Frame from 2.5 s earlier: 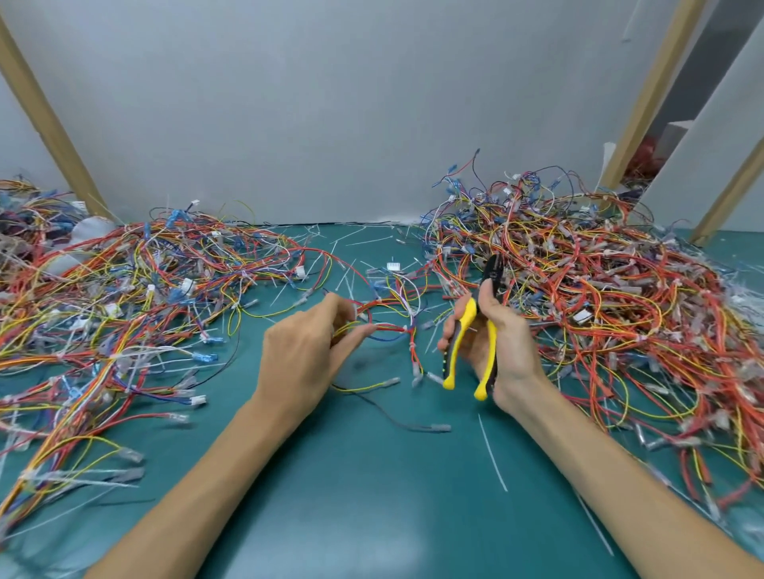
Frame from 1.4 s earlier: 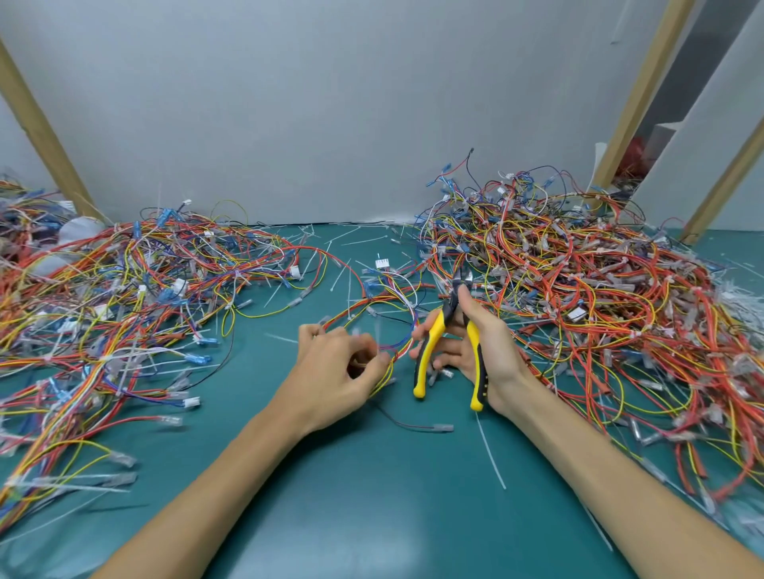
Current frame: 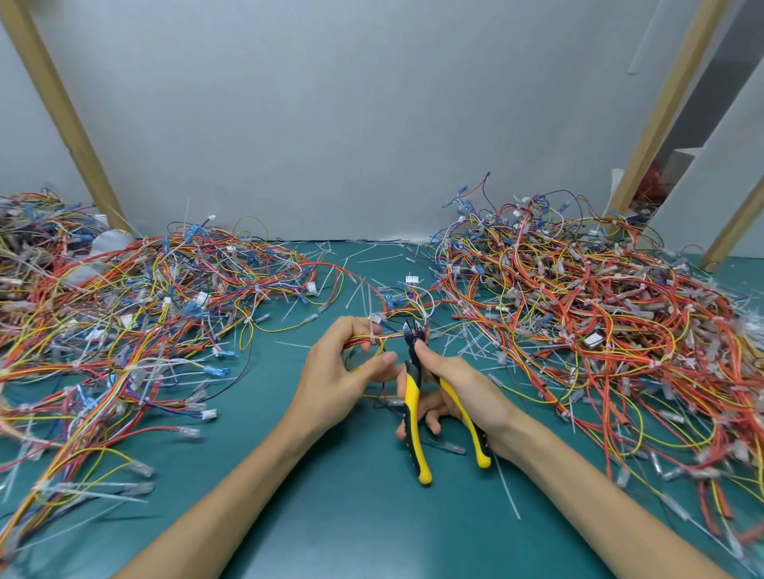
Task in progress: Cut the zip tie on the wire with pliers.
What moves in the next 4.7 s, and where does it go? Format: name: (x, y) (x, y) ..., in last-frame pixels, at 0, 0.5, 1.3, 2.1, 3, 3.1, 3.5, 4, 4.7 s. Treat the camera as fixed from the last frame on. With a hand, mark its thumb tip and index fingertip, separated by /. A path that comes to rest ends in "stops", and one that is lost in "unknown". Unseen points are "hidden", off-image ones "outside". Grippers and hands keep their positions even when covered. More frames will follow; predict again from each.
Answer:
yellow and black pliers: (426, 384) (426, 380) (474, 347) (486, 329) (434, 339) (437, 342) (426, 359) (411, 358) (434, 344)
multicolored wire harness: (384, 337) (386, 334) (385, 326) (392, 340) (371, 335) (371, 336) (366, 337) (364, 336) (375, 327)
left hand: (391, 357)/(372, 352) (393, 344)/(372, 359) (376, 365)/(381, 342) (377, 370)/(373, 353) (359, 346)/(346, 337) (355, 348)/(345, 334) (350, 347)/(341, 348) (341, 351)/(344, 327) (387, 343)/(365, 340)
right hand: (413, 339)/(394, 393) (414, 339)/(394, 390) (469, 327)/(451, 336) (480, 309)/(449, 319) (450, 384)/(443, 319) (456, 387)/(447, 320) (452, 405)/(427, 337) (428, 405)/(419, 337) (437, 372)/(440, 365)

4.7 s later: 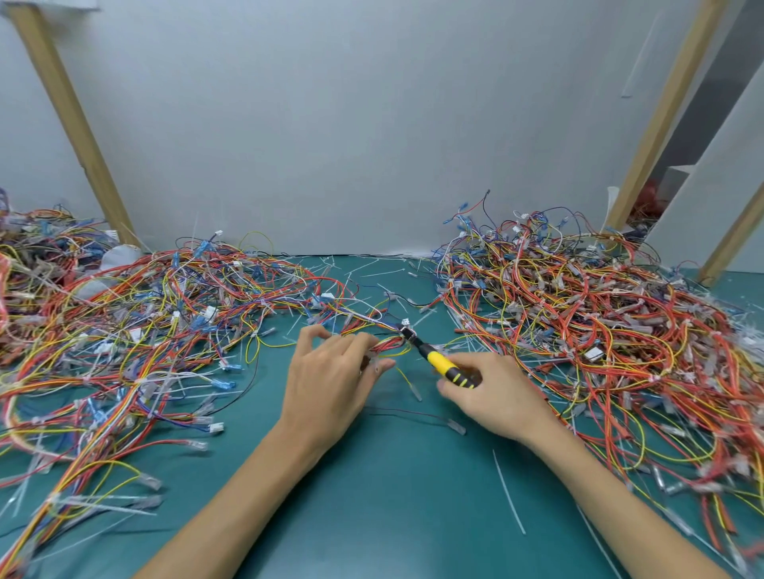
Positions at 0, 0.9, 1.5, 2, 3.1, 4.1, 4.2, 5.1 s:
yellow and black pliers: (437, 358) (428, 371) stops
multicolored wire harness: (380, 341) (371, 347) (371, 344) (371, 352) stops
left hand: (391, 357)/(370, 353) (382, 352)/(386, 360) (379, 351)/(379, 358) (385, 359)/(385, 370) stops
right hand: (440, 386)/(443, 379) (424, 387)/(436, 387) (429, 361)/(438, 408) (422, 367)/(443, 411) (421, 383)/(458, 396) (422, 379)/(451, 396) (425, 375)/(458, 398) (425, 380)/(463, 394)

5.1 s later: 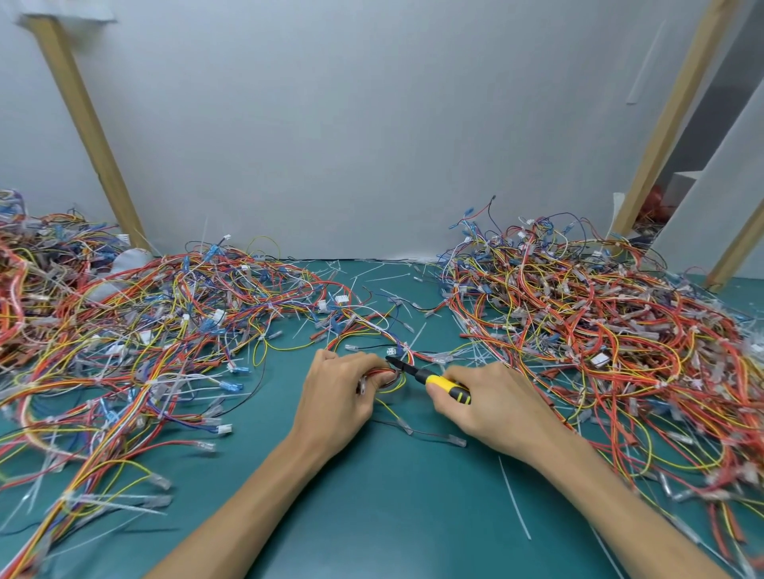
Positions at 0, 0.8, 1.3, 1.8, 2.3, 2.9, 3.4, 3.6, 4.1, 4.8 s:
yellow and black pliers: (432, 378) (436, 377) (435, 377) (437, 377) (442, 365) (472, 353) (480, 350) (490, 332) (499, 341) (499, 344)
multicolored wire harness: (380, 357) (379, 356) (378, 355) (378, 355) (379, 353) (383, 354) (386, 354) (385, 352) (394, 354) (389, 372)
left hand: (386, 371)/(389, 378) (386, 372)/(390, 376) (385, 372)/(390, 376) (385, 371)/(390, 376) (388, 369)/(391, 372) (394, 368)/(396, 374) (394, 370)/(396, 375) (392, 365)/(395, 372) (405, 374)/(411, 340) (324, 376)/(348, 373)
right hand: (431, 385)/(468, 398) (434, 389)/(458, 394) (432, 391)/(456, 392) (436, 389)/(445, 381) (441, 371)/(459, 385) (470, 337)/(459, 369) (482, 328)/(461, 358) (500, 317)/(469, 337) (515, 322)/(467, 336) (496, 325)/(470, 350)

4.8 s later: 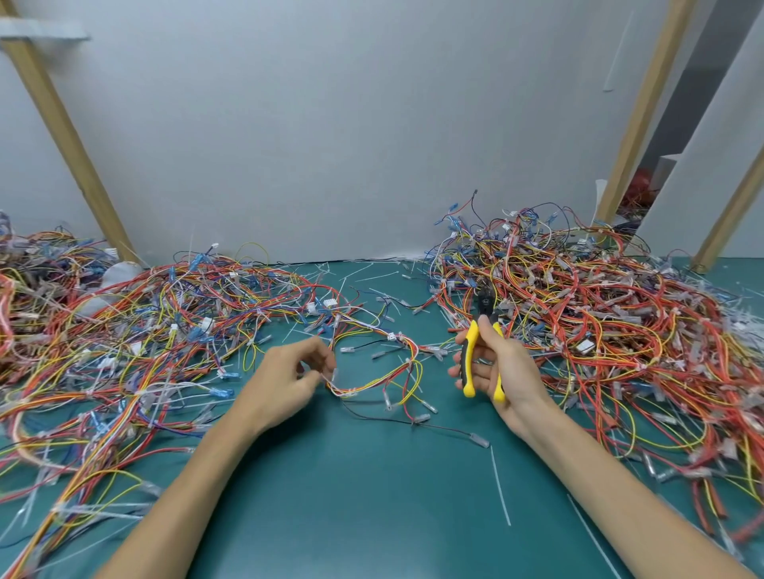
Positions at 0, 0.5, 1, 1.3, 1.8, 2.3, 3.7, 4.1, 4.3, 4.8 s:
yellow and black pliers: (482, 337) (487, 315) (482, 321) (468, 321) (496, 305) (498, 312) (459, 343) (429, 346) (425, 360) (426, 359)
multicolored wire harness: (375, 370) (383, 374) (396, 349) (392, 355) (380, 353) (382, 353) (369, 352) (369, 350) (372, 350) (377, 349)
left hand: (310, 377)/(334, 373) (350, 406)/(346, 391) (371, 340)/(384, 341) (364, 346)/(376, 348) (369, 352)/(367, 357) (373, 354)/(371, 343) (360, 358)/(361, 367) (362, 351)/(358, 365) (367, 352)/(363, 365) (365, 350)/(386, 363)
right hand: (478, 317)/(454, 344) (490, 310)/(501, 359) (467, 326)/(479, 357) (453, 329)/(447, 340) (488, 303)/(479, 327) (495, 307)/(483, 312) (457, 319)/(475, 370) (419, 356)/(438, 363) (415, 369)/(437, 377) (418, 369)/(436, 370)

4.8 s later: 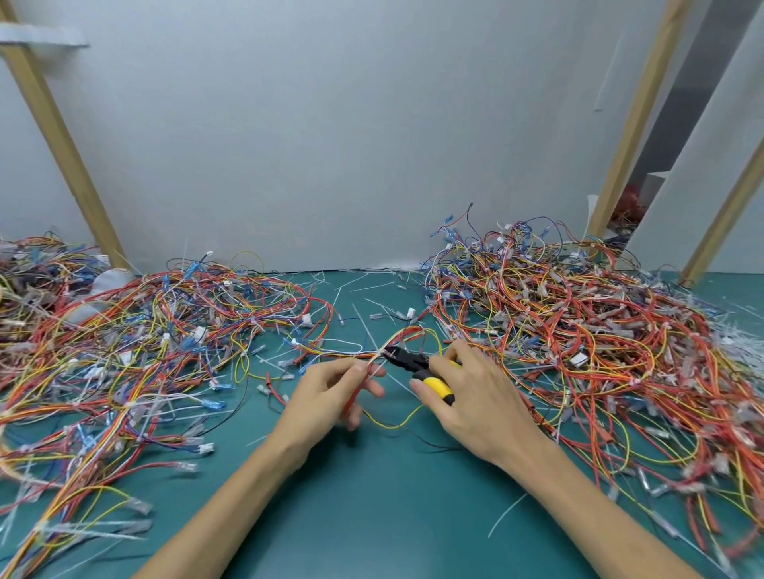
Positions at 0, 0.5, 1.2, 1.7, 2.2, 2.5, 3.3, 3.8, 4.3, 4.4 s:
yellow and black pliers: (423, 371) (427, 369) (421, 373) (419, 377) (421, 377) (422, 381) (414, 386) stops
left hand: (361, 362)/(383, 375) (374, 365)/(393, 368) (373, 373)/(384, 385) (374, 376)/(386, 387) (374, 380)/(386, 391) (373, 382)/(385, 392) (359, 364)/(362, 377) (358, 374)/(364, 389) stops
right hand: (415, 382)/(432, 383) (420, 378)/(435, 379) (415, 384)/(437, 386) (412, 392)/(443, 396) (415, 396)/(445, 375) (415, 398)/(437, 379) (403, 383)/(431, 414) (404, 403)/(416, 379) (404, 406)/(417, 383) (404, 405)/(417, 385)

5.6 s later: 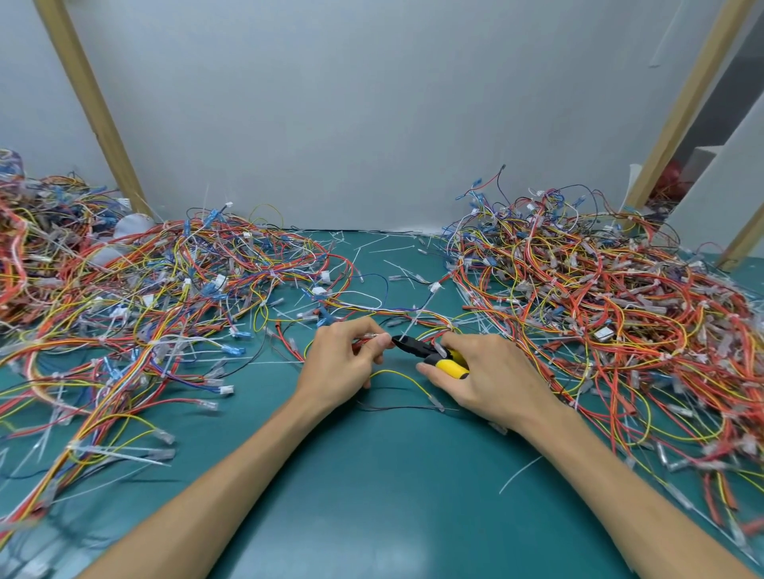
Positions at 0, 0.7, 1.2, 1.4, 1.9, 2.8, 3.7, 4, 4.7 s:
left hand: (384, 335)/(385, 350) (394, 331)/(397, 355) (391, 346)/(391, 359) (390, 344)/(390, 358) (395, 339)/(393, 363) (393, 344)/(386, 367) (394, 344)/(394, 367) stops

